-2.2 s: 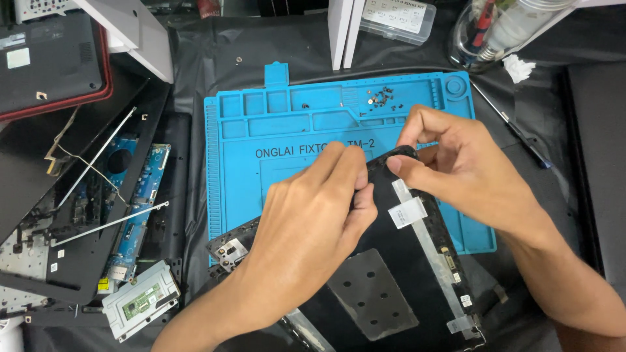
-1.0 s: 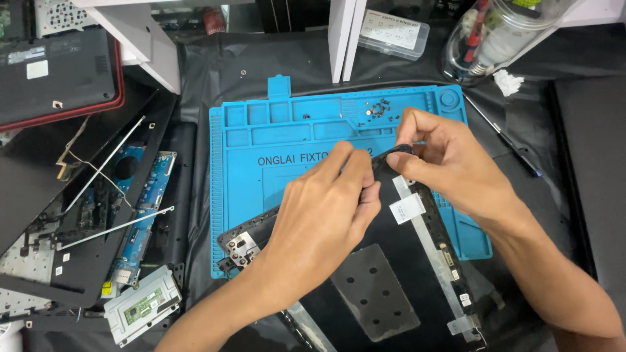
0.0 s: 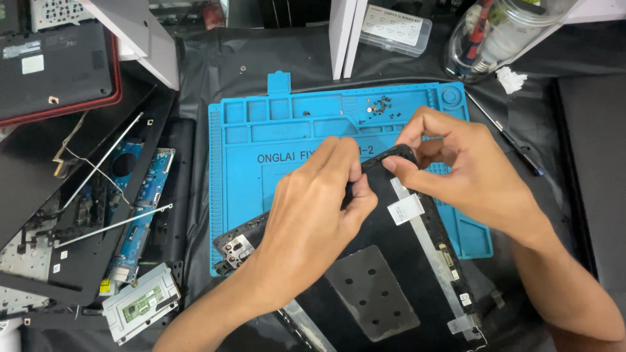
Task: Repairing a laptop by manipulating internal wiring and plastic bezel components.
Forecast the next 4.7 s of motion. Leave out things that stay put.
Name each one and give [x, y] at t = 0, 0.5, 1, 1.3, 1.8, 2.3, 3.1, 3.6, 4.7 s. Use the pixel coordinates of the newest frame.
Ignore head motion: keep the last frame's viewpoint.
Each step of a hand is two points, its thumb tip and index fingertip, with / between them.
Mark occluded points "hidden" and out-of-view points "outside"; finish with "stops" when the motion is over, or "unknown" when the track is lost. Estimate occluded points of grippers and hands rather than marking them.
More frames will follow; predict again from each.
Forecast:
black laptop screen back cover: [362, 280] [369, 263] [371, 261] [372, 265] [373, 268] [375, 268] [376, 262] [382, 264] [390, 270]
left hand: [368, 188]/[351, 177] [349, 175]/[336, 163] [353, 179]/[337, 168] [358, 193]/[342, 181] [361, 192]/[343, 179] [367, 198]/[353, 186] [348, 172]/[337, 157] [369, 183]/[367, 168] [360, 193]/[353, 182]
right hand: [391, 170]/[405, 160] [413, 145]/[420, 139] [403, 152]/[397, 137] [406, 159]/[399, 143] [409, 163]/[403, 145] [388, 171]/[400, 154] [398, 154]/[408, 135] [416, 168]/[412, 148] [401, 176]/[430, 171]

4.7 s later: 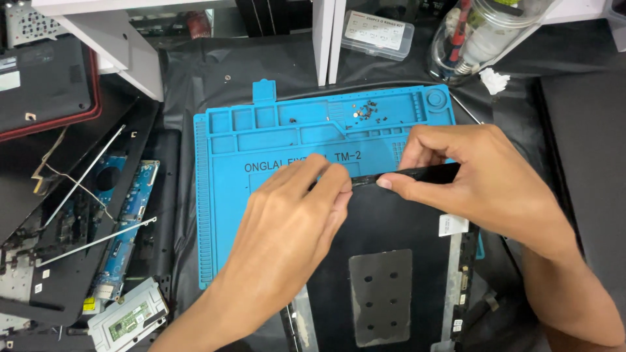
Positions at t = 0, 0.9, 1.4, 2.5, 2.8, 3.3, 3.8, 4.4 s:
black laptop screen back cover: [378, 280] [371, 256] [372, 258] [400, 272] [403, 270] [400, 272] [403, 273] [390, 266]
left hand: [345, 203]/[338, 192] [320, 164]/[312, 157] [318, 158]/[308, 154] [349, 194]/[338, 184] [334, 197]/[325, 186] [330, 198]/[318, 187] [333, 191]/[320, 187] [327, 168]/[308, 160]
right hand: [387, 184]/[416, 178] [367, 150]/[405, 140] [365, 154]/[407, 142] [376, 174]/[409, 168] [383, 170]/[418, 164] [376, 172]/[411, 162] [362, 177]/[416, 161] [372, 152]/[422, 156]

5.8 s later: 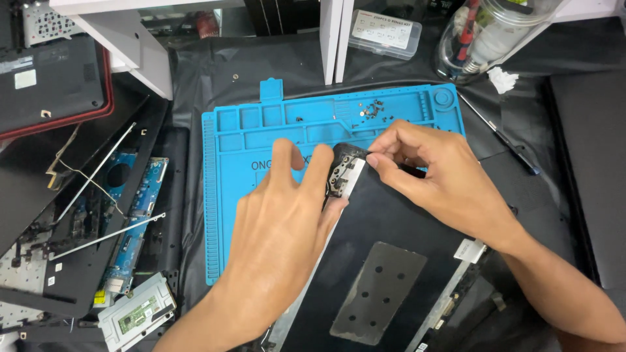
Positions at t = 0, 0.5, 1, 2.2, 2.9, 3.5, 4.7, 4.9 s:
left hand: [341, 201]/[323, 164] [315, 195]/[320, 171] [336, 173]/[330, 166] [357, 192]/[334, 180] [339, 200]/[343, 182] [319, 214]/[337, 176] [318, 216]/[335, 190] [322, 212]/[335, 190]
right hand: [373, 163]/[375, 159] [374, 161]/[378, 156] [370, 167]/[377, 162] [373, 165]/[380, 163] [370, 173]/[384, 168] [372, 172]/[369, 159] [372, 172]/[371, 159] [371, 172]/[378, 155]

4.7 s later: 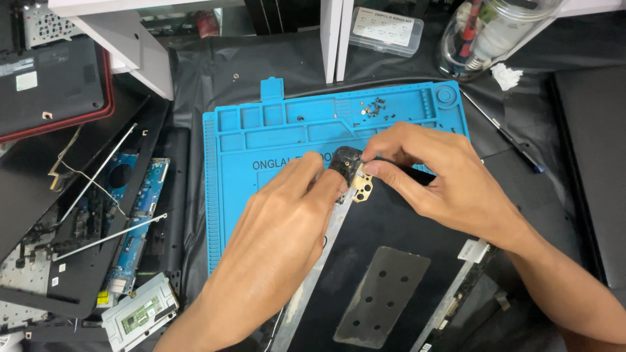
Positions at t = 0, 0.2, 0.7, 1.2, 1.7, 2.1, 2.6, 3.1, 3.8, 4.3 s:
left hand: [317, 216]/[334, 190] [322, 212]/[334, 190] [316, 216]/[338, 191] [319, 218]/[332, 198] [333, 200]/[331, 186] [349, 168]/[351, 152] [356, 186]/[352, 177] [354, 190]/[352, 181] [340, 197]/[364, 170] [346, 218]/[365, 154]
right hand: [372, 172]/[371, 158] [370, 172]/[378, 154] [378, 173]/[373, 153] [379, 173]/[378, 160] [386, 171]/[370, 163] [390, 172]/[369, 167] [383, 175]/[371, 167] [382, 175]/[396, 155] [386, 176]/[401, 154] [386, 177]/[392, 163]

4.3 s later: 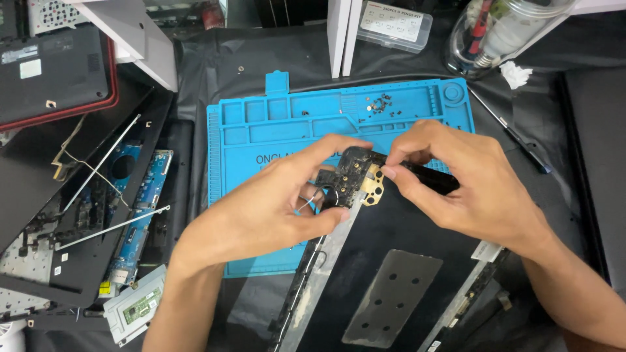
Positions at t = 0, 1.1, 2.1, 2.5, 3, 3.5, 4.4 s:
left hand: [349, 218]/[370, 152] [352, 209]/[372, 163] [357, 206]/[371, 165] [357, 201]/[365, 145] [319, 204]/[347, 175] [339, 190]/[340, 181] [347, 200]/[346, 184]
right hand: [390, 176]/[398, 162] [401, 209]/[375, 199] [391, 210]/[380, 183] [384, 186]/[392, 154] [384, 180]/[387, 150] [383, 177]/[387, 141] [381, 182]/[384, 158]

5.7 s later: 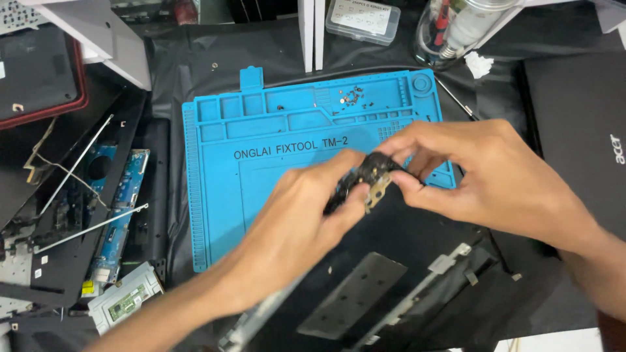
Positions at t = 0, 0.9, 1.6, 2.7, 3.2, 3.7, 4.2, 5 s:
black laptop screen back cover: [356, 287] [221, 176] [240, 155] [242, 154] [240, 153] [241, 146] [244, 146] [247, 152]
left hand: [364, 192]/[355, 179] [371, 168]/[412, 121] [395, 120]/[386, 94] [388, 116]/[377, 80] [386, 119]/[376, 82] [372, 115]/[375, 84] [383, 124]/[381, 97] [370, 137]/[382, 111]
right hand: [398, 182]/[386, 152] [408, 159]/[431, 132] [406, 129]/[432, 104] [411, 117]/[429, 97] [416, 124]/[426, 103] [409, 111]/[419, 87] [410, 115]/[419, 105] [420, 131]/[429, 116]

